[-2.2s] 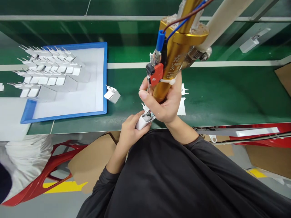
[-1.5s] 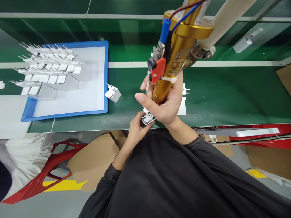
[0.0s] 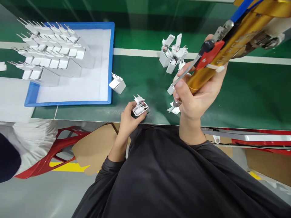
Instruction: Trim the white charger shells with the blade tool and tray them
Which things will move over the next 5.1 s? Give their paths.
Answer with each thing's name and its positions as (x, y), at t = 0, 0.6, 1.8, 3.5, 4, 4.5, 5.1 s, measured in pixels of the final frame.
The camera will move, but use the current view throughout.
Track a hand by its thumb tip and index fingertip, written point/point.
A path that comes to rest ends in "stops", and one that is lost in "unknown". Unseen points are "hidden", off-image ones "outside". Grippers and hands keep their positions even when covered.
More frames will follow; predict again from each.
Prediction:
gold hanging dispenser tool: (221, 53) (225, 48) (222, 60) (198, 75) (197, 78) (204, 79) (232, 59)
white charger shell: (140, 108) (144, 105) (115, 84) hidden hidden hidden (44, 74)
white charger shell: (118, 84) (118, 84) (123, 87) hidden hidden hidden (53, 75)
white charger shell: hidden hidden hidden hidden (193, 19) (183, 46) (153, 99)
left hand: (146, 114)/(140, 106) (145, 106)/(145, 96) (129, 90)/(119, 76) unknown
right hand: (188, 86)/(213, 47) (185, 82)/(210, 48) (183, 86)/(208, 63) (185, 89)/(193, 71) (199, 86)/(196, 73) (193, 89)/(197, 82) (192, 84)/(203, 70)

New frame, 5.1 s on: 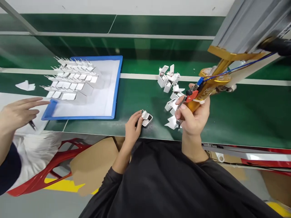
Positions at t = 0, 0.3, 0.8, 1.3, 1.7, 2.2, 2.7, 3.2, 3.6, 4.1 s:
gold hanging dispenser tool: (207, 90) (186, 83) (181, 82) (180, 81) (178, 82) (180, 84) (178, 87) (181, 87) (205, 92) (241, 82)
white charger shell: (146, 119) (153, 121) (150, 126) (151, 126) (150, 128) (151, 127) (155, 128) (157, 128) (155, 124) (160, 125)
left hand: (143, 118)/(143, 112) (156, 127)/(152, 121) (154, 130)/(151, 121) (155, 131)/(151, 121) (155, 131)/(152, 122) (155, 130)/(153, 124) (162, 131)/(155, 124) (165, 131)/(157, 124) (159, 129)/(153, 122) (164, 127)/(160, 121)
right hand: (180, 106)/(188, 95) (161, 106)/(170, 91) (150, 106)/(164, 93) (156, 104)/(163, 91) (156, 104)/(163, 93) (146, 109)/(161, 88) (149, 108)/(159, 94) (145, 112)/(155, 92) (188, 106)/(196, 88) (221, 101)/(242, 88)

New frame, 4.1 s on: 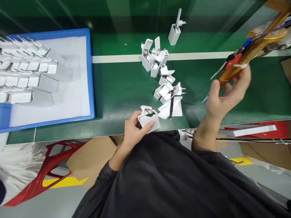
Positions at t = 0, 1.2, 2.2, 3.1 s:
gold hanging dispenser tool: (243, 59) (232, 43) stops
white charger shell: (149, 121) (149, 117) (148, 117) (124, 119)
thin black blade tool: (171, 108) (159, 115) (157, 122) (163, 113)
left hand: (153, 122)/(148, 115) (153, 119)/(147, 113) (152, 119)/(146, 113) (129, 123)/(124, 117)
right hand: (215, 85)/(241, 68) (167, 119)/(163, 113) (161, 126)/(157, 120) (166, 117)/(162, 111)

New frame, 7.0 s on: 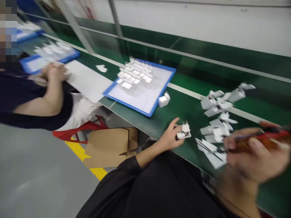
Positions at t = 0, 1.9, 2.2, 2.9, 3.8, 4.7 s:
gold hanging dispenser tool: (261, 142) hidden (255, 103) (269, 110) outside (288, 133)
white charger shell: (184, 132) (184, 134) (187, 137) (189, 137) (173, 126) (172, 128)
left hand: (183, 139)/(186, 129) (186, 140)/(182, 135) (192, 144)/(188, 137) (195, 144)/(189, 136) (172, 127)/(176, 121) (172, 133)/(169, 123)

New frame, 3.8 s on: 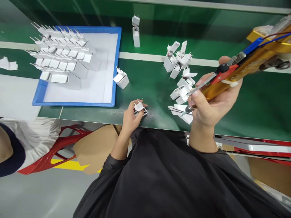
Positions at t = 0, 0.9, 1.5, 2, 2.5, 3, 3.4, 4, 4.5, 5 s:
gold hanging dispenser tool: (236, 71) (238, 73) (231, 82) (230, 79) (224, 84) (219, 85) (236, 80) (231, 63) (194, 51) (193, 51)
white charger shell: (121, 79) (121, 79) (127, 81) (84, 60) (85, 67) stops
white charger shell: (140, 110) (141, 112) (120, 77) (75, 59) (77, 66) stops
white charger shell: (136, 36) (136, 36) (136, 36) (136, 36) (136, 36) (139, 3) (128, 97) (132, 108) (148, 117) (149, 118)
left hand: (141, 110)/(143, 103) (145, 116)/(138, 107) (132, 86)/(126, 73) (94, 69)/(80, 56) (115, 44)/(99, 22) (124, 45)/(119, 27) (127, 110)/(122, 98) (137, 111)/(131, 105) (151, 119)/(148, 110) (152, 120)/(151, 110)
right hand: (191, 94)/(222, 73) (196, 94)/(221, 79) (195, 99)/(214, 88) (197, 95)/(213, 84) (195, 96)/(207, 91) (194, 96)/(203, 91) (199, 97)/(219, 78) (180, 98)/(200, 75) (145, 92)/(164, 70) (157, 90)/(170, 73)

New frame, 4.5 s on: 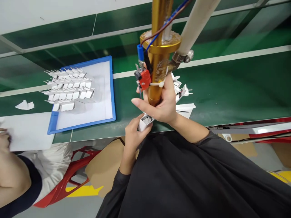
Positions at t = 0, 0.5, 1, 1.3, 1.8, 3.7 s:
gold hanging dispenser tool: (158, 67) (157, 67) (156, 67) (157, 69) (156, 71) (196, 65)
white charger shell: (145, 122) (147, 123) (146, 124) (147, 122) (152, 123) (151, 112)
left hand: (150, 124)/(146, 116) (151, 125)/(148, 116) (151, 125)/(147, 117) (153, 124)/(149, 118) (161, 119)/(152, 113) (163, 123)/(157, 109)
right hand: (132, 103)/(143, 83) (141, 99)/(147, 84) (137, 102)/(145, 85) (131, 105)/(141, 84) (137, 103)/(142, 83) (187, 85)/(197, 71)

